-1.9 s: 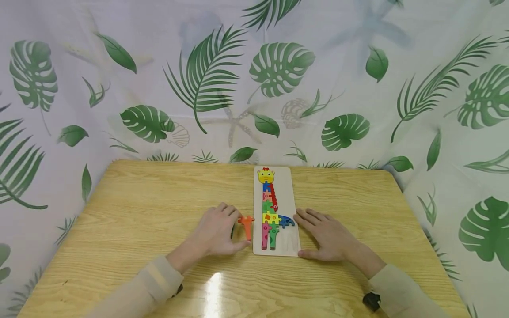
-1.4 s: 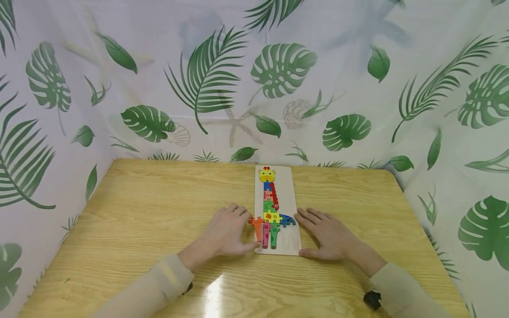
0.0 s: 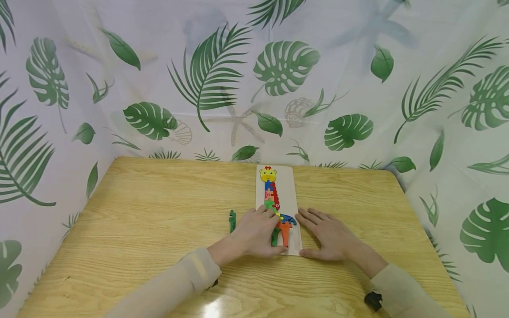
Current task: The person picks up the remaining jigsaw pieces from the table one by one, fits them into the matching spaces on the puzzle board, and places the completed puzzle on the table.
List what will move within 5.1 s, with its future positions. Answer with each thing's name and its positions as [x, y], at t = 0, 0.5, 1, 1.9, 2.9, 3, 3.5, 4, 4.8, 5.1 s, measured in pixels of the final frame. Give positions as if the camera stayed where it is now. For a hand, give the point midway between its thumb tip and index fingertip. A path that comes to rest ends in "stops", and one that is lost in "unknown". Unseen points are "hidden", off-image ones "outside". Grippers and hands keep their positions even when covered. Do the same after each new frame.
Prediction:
left hand: [288, 228] [289, 229] [289, 229] [290, 231] [289, 231] [289, 231] [289, 231] [289, 230] [277, 229] [269, 227]

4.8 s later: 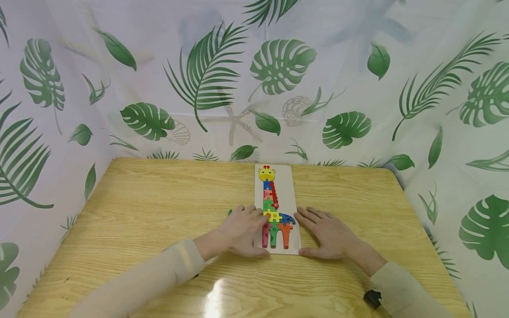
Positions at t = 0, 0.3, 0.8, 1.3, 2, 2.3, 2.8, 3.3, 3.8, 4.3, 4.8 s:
dark green leg puzzle piece: [230, 213] [230, 213] [230, 213] [230, 213] [231, 222] [231, 222] [232, 221] [233, 222] [238, 221] [247, 222] [252, 227]
left hand: [276, 229] [267, 227] [255, 221] [247, 218] [242, 216] [242, 217] [242, 217] [244, 217] [249, 216] [255, 217] [260, 221]

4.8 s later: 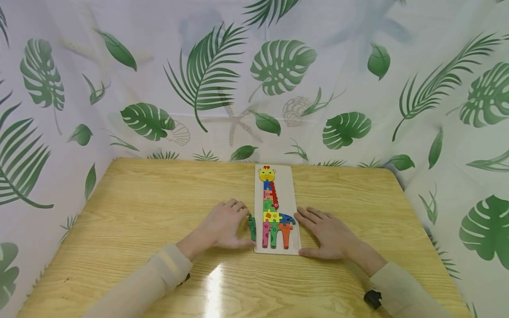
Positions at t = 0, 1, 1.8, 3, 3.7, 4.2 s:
dark green leg puzzle piece: [252, 227] [266, 231] [274, 232] [288, 234] [292, 233] [294, 232]
left hand: [260, 221] [274, 226] [282, 226] [294, 230] [297, 228] [299, 227]

